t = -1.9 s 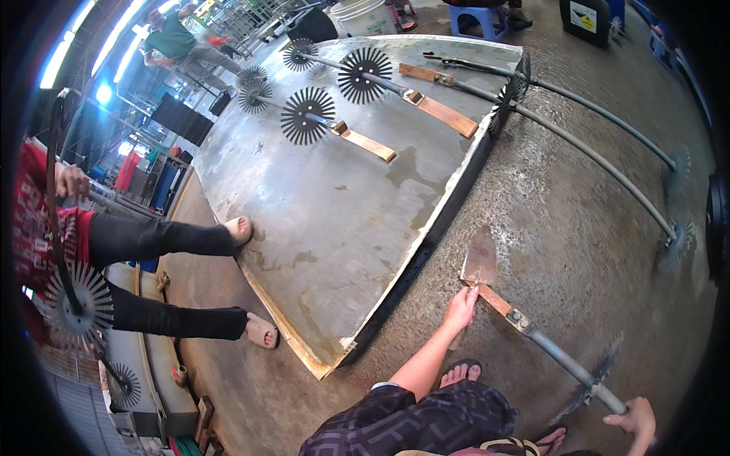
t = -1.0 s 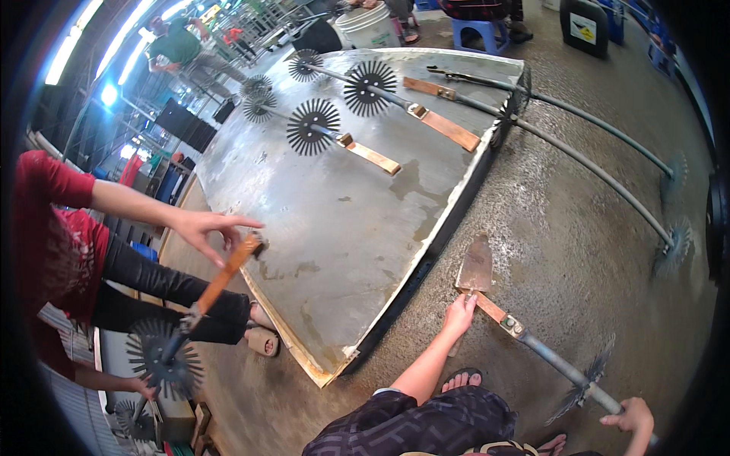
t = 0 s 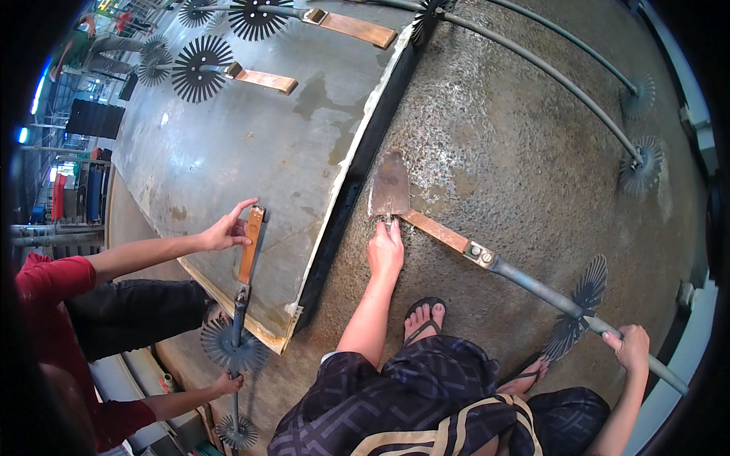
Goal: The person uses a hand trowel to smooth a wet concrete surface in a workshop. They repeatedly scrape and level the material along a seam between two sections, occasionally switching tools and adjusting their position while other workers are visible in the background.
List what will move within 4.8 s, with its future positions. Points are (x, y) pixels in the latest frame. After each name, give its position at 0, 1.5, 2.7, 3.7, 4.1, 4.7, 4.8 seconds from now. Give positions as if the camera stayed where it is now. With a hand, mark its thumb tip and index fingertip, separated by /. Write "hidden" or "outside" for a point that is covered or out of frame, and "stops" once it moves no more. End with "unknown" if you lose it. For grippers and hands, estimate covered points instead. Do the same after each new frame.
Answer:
metal hand trowel: (389, 192) (383, 198) (393, 198) (394, 210) (425, 228) (402, 213) (429, 219)
left hand: (394, 220)/(386, 227) (389, 230)/(376, 236) (388, 232)/(372, 236) (396, 245)/(380, 247) (412, 257)/(395, 257) (398, 242)/(382, 247) (409, 247)/(393, 250)
right hand: (602, 339)/(621, 343) (600, 346)/(621, 349) (596, 349)/(623, 349) stops

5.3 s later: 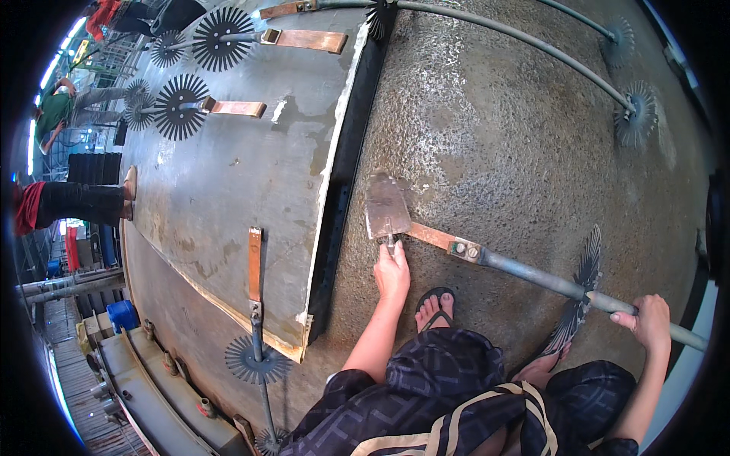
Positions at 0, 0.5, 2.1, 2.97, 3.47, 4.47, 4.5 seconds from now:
metal hand trowel: (387, 211) (401, 217) (383, 212) (377, 216) (365, 223) (397, 222) (402, 222)
left hand: (407, 248)/(399, 256) (407, 249)/(402, 257) (409, 241)/(407, 248) (400, 247)/(400, 255) (386, 247)/(390, 255) (405, 254)/(397, 261) (404, 253)/(396, 260)
right hand: (611, 324)/(639, 319) (608, 327)/(635, 321) (603, 331)/(628, 330) (600, 330)/(625, 331) stops

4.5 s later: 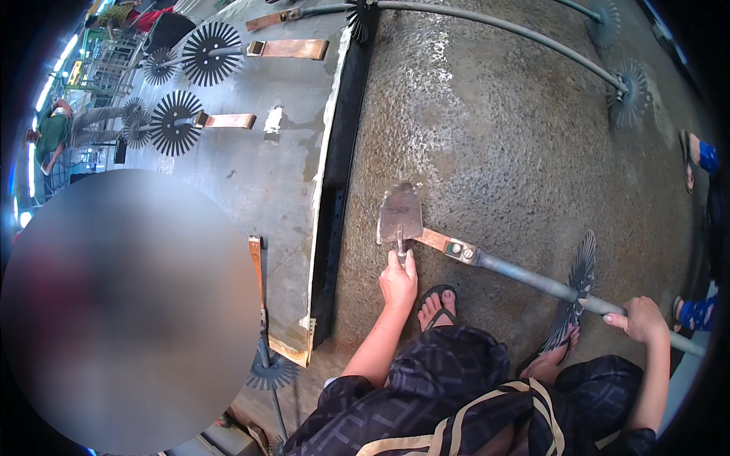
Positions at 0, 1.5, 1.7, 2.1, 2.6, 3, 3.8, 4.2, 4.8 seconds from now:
metal hand trowel: (399, 218) (398, 212) (384, 210) (373, 212) (391, 212) (367, 204) (378, 208) (379, 206) (375, 202)
left hand: (402, 249)/(395, 257) (401, 244)/(396, 252) (398, 241)/(393, 248) (396, 243)/(392, 250) (402, 245)/(396, 252) (382, 232)/(375, 241) (389, 237)/(377, 238) stops

